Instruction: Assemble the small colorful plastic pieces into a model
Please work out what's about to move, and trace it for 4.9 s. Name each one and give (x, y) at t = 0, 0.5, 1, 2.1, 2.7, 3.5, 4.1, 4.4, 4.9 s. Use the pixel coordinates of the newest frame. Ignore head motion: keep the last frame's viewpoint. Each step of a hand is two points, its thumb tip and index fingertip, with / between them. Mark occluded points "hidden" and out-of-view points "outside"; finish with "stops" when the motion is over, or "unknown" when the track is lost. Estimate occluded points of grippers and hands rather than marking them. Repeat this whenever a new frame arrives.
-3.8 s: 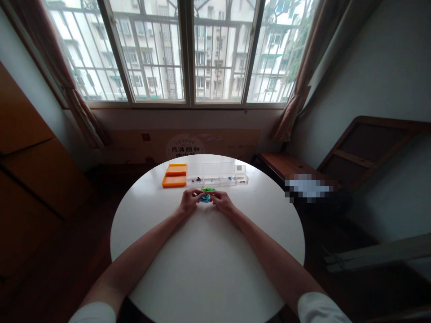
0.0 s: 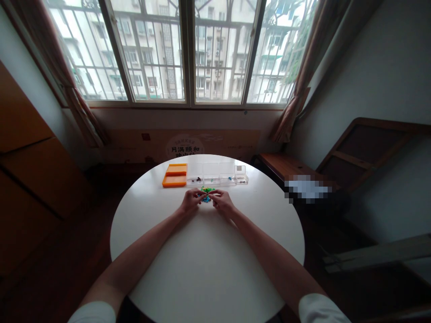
tiny yellowish plastic piece: (207, 194) (211, 187) (205, 179) hidden hidden hidden hidden hidden hidden
small dark plastic piece: hidden hidden hidden (217, 195) (216, 196) (208, 196) stops
left hand: (208, 196)/(207, 195) (201, 189)/(200, 192) (201, 190)/(200, 193) (201, 190)/(200, 193) (201, 190)/(200, 193) (209, 198)/(208, 197) stops
right hand: (209, 194)/(209, 194) (209, 187)/(210, 187) (202, 177)/(203, 177) (219, 198)/(218, 196) (218, 198)/(215, 196) (211, 197)/(210, 195) stops

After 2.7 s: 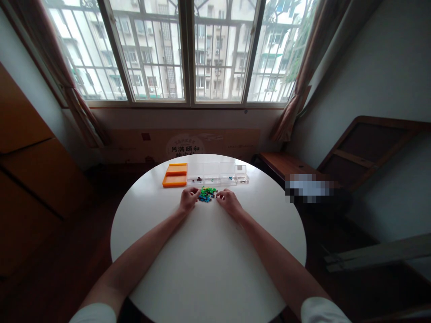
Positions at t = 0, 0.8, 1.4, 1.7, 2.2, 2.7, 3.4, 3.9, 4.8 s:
small dark plastic piece: (216, 196) (208, 196) stops
left hand: (202, 190)/(201, 193) (209, 198)/(209, 197) stops
right hand: (219, 198)/(216, 196) (212, 197)/(210, 195) stops

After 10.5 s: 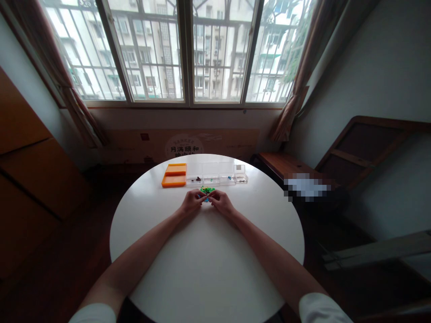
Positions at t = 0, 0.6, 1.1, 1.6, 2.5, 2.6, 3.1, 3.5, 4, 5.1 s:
small dark plastic piece: (207, 195) (207, 196) (208, 196) (207, 196) (207, 196) (207, 196) (207, 196) (207, 196) (207, 195) (203, 178)
left hand: (208, 198)/(207, 197) (209, 199)/(207, 199) (209, 198)/(208, 198) (208, 198)/(208, 197) (208, 198)/(208, 197) (208, 198)/(208, 197) (208, 198)/(208, 198) (208, 198)/(208, 198) (208, 198)/(208, 198) (197, 189)/(196, 190)
right hand: (208, 198)/(208, 197) (209, 198)/(208, 197) (209, 198)/(208, 197) (208, 198)/(209, 197) (208, 198)/(209, 197) (208, 198)/(209, 197) (208, 198)/(209, 197) (208, 198)/(208, 197) (208, 198)/(208, 197) (204, 178)/(204, 179)

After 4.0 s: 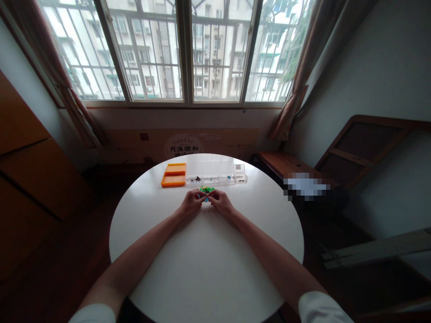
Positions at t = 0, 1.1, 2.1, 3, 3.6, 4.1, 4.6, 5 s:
small dark plastic piece: (207, 195) (203, 178) hidden hidden hidden hidden hidden hidden
left hand: (208, 198)/(208, 197) (196, 188)/(196, 190) (200, 190)/(200, 190) (201, 190)/(201, 190) (207, 196)/(207, 193) stops
right hand: (208, 198)/(208, 197) (204, 177)/(203, 178) (216, 193)/(212, 189) (211, 196)/(207, 194) stops

